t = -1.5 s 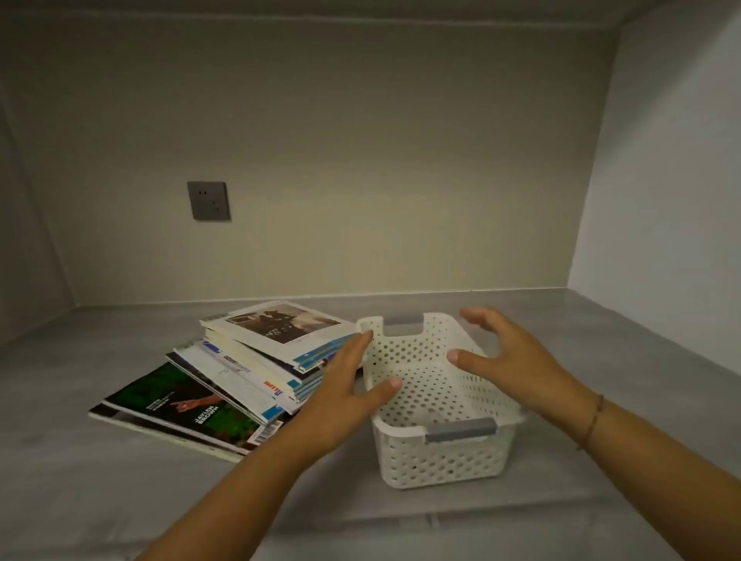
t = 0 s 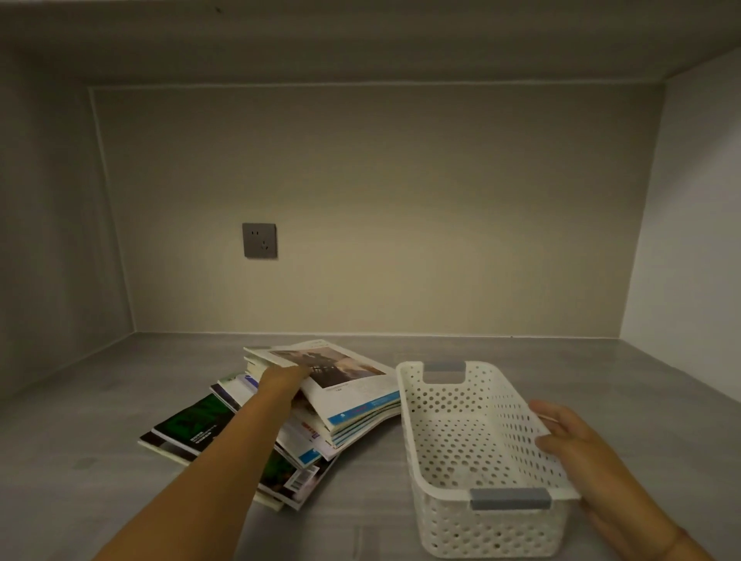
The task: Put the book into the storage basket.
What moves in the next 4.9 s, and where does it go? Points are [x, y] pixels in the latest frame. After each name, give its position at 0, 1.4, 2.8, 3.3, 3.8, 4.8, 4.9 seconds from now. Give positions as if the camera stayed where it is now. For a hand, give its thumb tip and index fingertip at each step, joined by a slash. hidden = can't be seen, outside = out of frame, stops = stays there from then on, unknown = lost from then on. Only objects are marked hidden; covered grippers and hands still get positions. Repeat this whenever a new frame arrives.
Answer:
white magazine with green landscape cover: [330, 374] [466, 314] [547, 366] [546, 364] [544, 366] [547, 368] [549, 371]
white magazine with green landscape cover: hidden [345, 374] [345, 374] [326, 384] [330, 380] [342, 328] [360, 314]
left hand: [310, 368]/[299, 376] [477, 322]/[475, 322] [342, 345]/[327, 358] [319, 401]/[279, 391] [310, 371]/[299, 384] [314, 299]/[329, 308] [335, 284]/[347, 289]
right hand: [537, 439]/[521, 409] [499, 453]/[527, 354] [522, 413]/[517, 382] [522, 413]/[517, 389] [525, 415]/[521, 393] [518, 408]/[513, 385] [523, 403]/[517, 383]

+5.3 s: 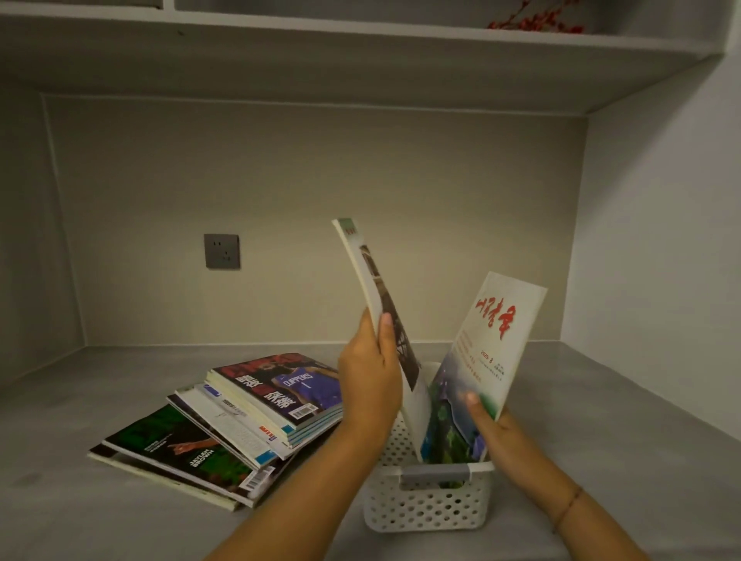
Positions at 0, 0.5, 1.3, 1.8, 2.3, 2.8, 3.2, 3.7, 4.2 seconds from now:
white magazine with green landscape cover: [483, 364] [477, 350] hidden hidden hidden hidden hidden hidden hidden
white magazine with green landscape cover: [388, 330] [448, 346] [477, 356] [468, 359] stops
NBA basketball magazine: [284, 384] [284, 384] [284, 384] [284, 384] [284, 384] [280, 389] [266, 395] [278, 385] [271, 335]
left hand: [386, 315]/[392, 316] [458, 359]/[465, 356] [450, 328]/[463, 350] [300, 363]/[264, 372] [268, 403]/[216, 411] [279, 404]/[220, 408] [253, 408]/[238, 414] [250, 384]/[244, 384] [251, 328]/[259, 336]
right hand: [462, 395]/[460, 375] [457, 388]/[456, 343] [462, 394]/[464, 357] [459, 398]/[461, 363] [460, 396]/[463, 364] stops

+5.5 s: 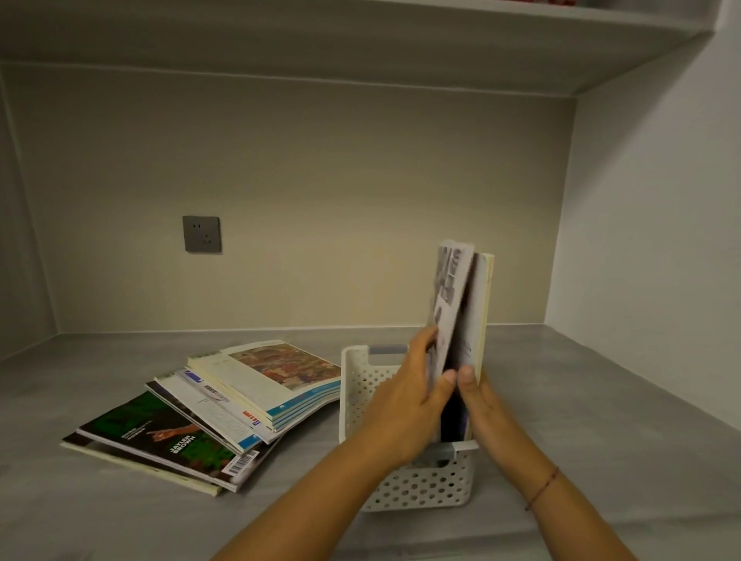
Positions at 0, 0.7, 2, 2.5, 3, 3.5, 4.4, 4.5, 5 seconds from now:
NBA basketball magazine: [449, 330] [462, 341] [463, 343] [467, 343] [465, 343] [467, 342] hidden hidden hidden
white and pink magazine: [272, 372] [272, 372] [254, 383] [266, 373] [274, 281] [375, 315] [461, 354] [462, 347] [465, 315]
left hand: [460, 365]/[446, 318] [434, 406]/[447, 346] [231, 384]/[210, 396] [251, 376]/[248, 378] [293, 279]/[279, 237] [409, 357]/[403, 301] [419, 394]/[440, 360] [403, 351]/[411, 328] [414, 294]/[413, 313]
right hand: [463, 360]/[445, 333] [442, 384]/[454, 340] [441, 385]/[444, 347] [444, 383]/[447, 350] [444, 383]/[444, 354] [461, 375]/[454, 339] [439, 396]/[455, 345] [439, 399]/[457, 344] [430, 419]/[456, 337]

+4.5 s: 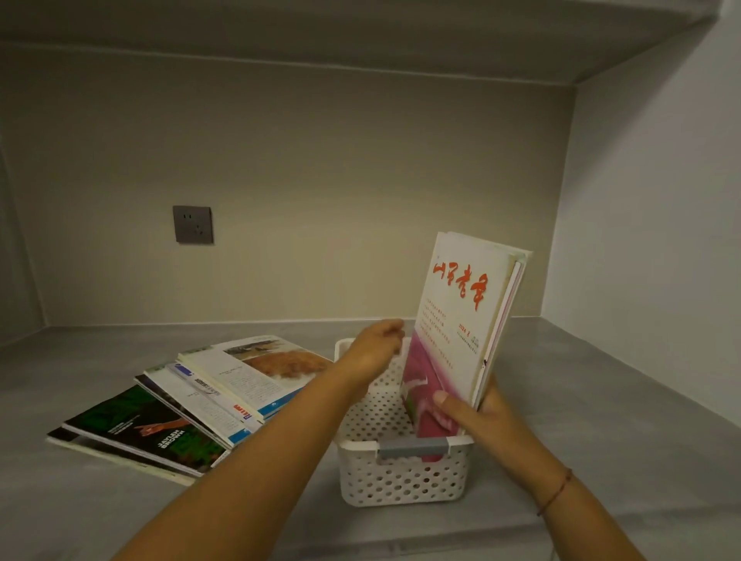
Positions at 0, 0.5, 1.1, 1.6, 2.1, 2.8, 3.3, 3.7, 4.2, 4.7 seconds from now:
white and pink magazine: [455, 338] [456, 330] [449, 323] [445, 333] [444, 337] [446, 338] [448, 335] [448, 329] [454, 323] [473, 334]
white magazine with brown cover picture: [261, 370] [261, 370] [261, 370] [261, 370] [232, 380] [223, 375] [226, 301] [338, 291] [413, 312] [441, 317]
left hand: [397, 344]/[406, 321] [409, 286]/[408, 305] [422, 286]/[434, 296] [257, 371]/[190, 373] [227, 394]/[182, 403] [226, 381]/[215, 378] [256, 292]/[261, 289] [350, 293]/[354, 292] [413, 328]/[421, 308] [442, 342]/[455, 311]
right hand: [433, 392]/[453, 336] [424, 413]/[451, 329] [431, 405]/[444, 337] [438, 404]/[441, 353] [436, 401]/[440, 352] [435, 399]/[443, 350] [432, 397]/[443, 348] [435, 377]/[441, 332] [434, 373]/[438, 339] [441, 372]/[447, 334]

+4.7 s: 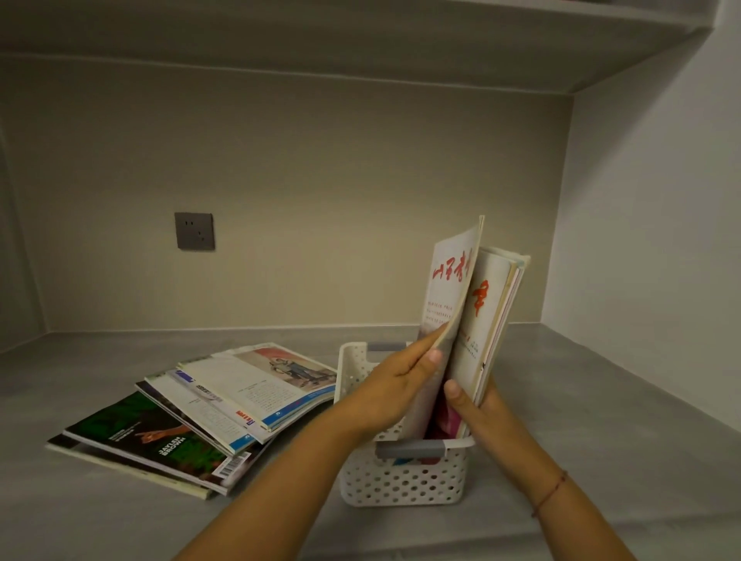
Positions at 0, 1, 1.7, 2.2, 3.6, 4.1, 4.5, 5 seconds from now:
white magazine with brown cover picture: [442, 324] [457, 341] [459, 337] [450, 340] [452, 344] stops
white and purple magazine: [261, 382] [261, 382] [261, 382] [261, 382] [245, 392] [250, 377] [267, 368] [252, 376]
left hand: [443, 349]/[456, 317] [434, 384]/[448, 355] [406, 287]/[414, 304] [426, 296]/[444, 311] [213, 410]/[168, 421] [232, 373]/[217, 380] [254, 361]/[251, 380] [257, 376]/[255, 377]
right hand: [443, 379]/[448, 340] [429, 392]/[450, 332] [459, 399]/[466, 339] [445, 384]/[458, 335] [439, 393]/[451, 343] [438, 394]/[452, 344] [438, 398]/[453, 344] [437, 398]/[459, 343]

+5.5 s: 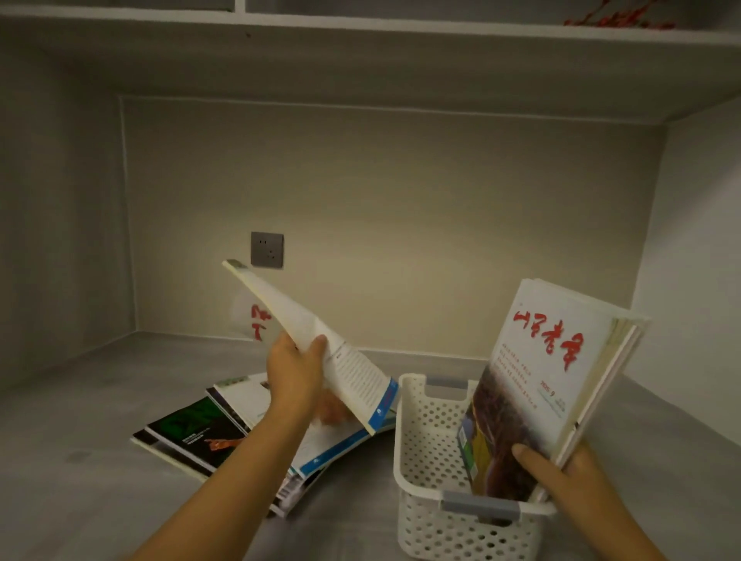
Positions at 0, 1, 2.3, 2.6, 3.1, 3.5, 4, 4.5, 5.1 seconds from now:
white and purple magazine: [318, 347] [537, 383] [525, 398] [525, 397] [519, 394] [528, 398] [561, 392] hidden hidden
white magazine with brown cover picture: [318, 426] [318, 426] [305, 423] [308, 409] [311, 381] [405, 325] [507, 381] [529, 389] [527, 394]
left hand: [319, 334]/[307, 323] [540, 425]/[520, 380] [279, 429]/[224, 408] [267, 398]/[251, 402] [293, 347]/[291, 346] [407, 311]/[419, 321] [508, 400]/[516, 391] [517, 465]/[514, 393] [366, 377]/[363, 355]
right hand: [506, 444]/[525, 393] [544, 423]/[520, 384] [509, 441]/[524, 393] [509, 442]/[522, 394] [505, 441]/[520, 393] [507, 442]/[522, 393] [511, 433]/[517, 381] [493, 456]/[509, 380] [500, 456]/[522, 399]

